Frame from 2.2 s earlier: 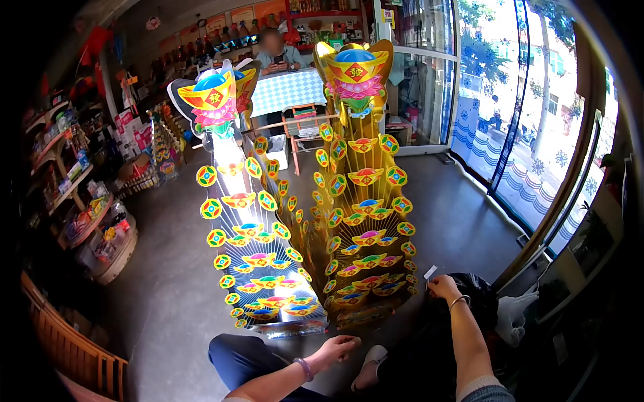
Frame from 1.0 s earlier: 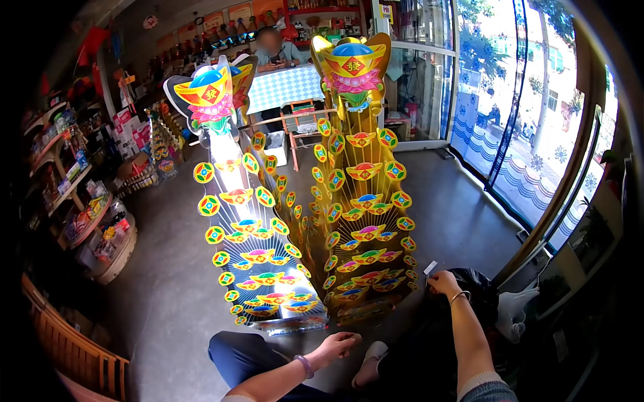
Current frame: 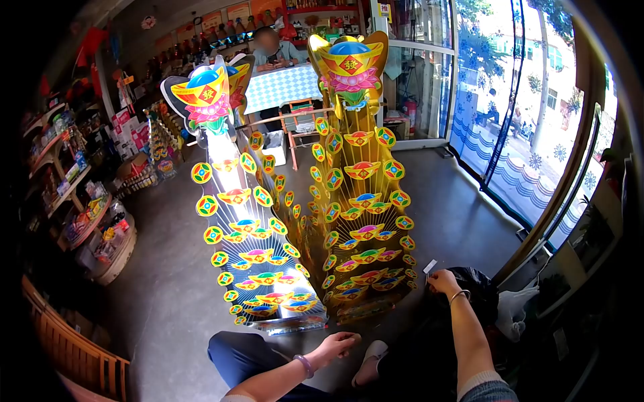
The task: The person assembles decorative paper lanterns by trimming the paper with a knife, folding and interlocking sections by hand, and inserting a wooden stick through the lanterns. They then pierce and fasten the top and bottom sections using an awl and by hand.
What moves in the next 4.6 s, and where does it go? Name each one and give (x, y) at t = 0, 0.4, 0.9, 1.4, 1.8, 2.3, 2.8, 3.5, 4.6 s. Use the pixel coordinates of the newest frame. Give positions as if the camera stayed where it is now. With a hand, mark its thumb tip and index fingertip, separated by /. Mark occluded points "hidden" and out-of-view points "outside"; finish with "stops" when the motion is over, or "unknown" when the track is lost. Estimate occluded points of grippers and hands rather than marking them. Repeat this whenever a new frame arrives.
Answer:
wooden-handled awl: (348, 343) (349, 343) (348, 343) (349, 343) (348, 344) (351, 344) (372, 338) (365, 338) (362, 339)
right hand: (429, 279)/(431, 285) (429, 279)/(431, 285) (429, 279)/(430, 284) (429, 279)/(430, 285) (429, 279)/(430, 285) (400, 312)/(400, 311) (366, 351)/(369, 342) (361, 345)/(361, 338) (359, 347)/(360, 340)

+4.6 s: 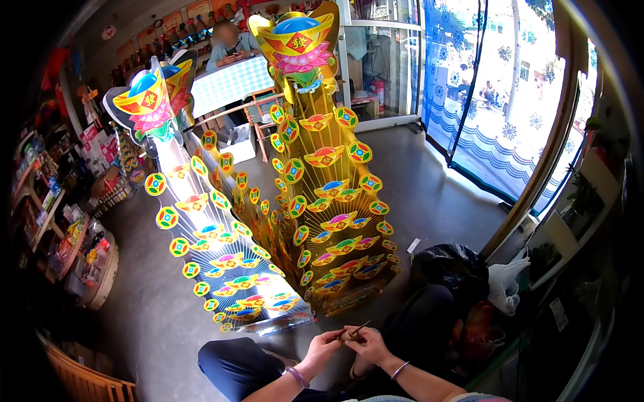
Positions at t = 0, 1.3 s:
wooden-handled awl: (350, 334) (430, 296)
right hand: (348, 342)/(348, 335) (428, 300)/(435, 289)

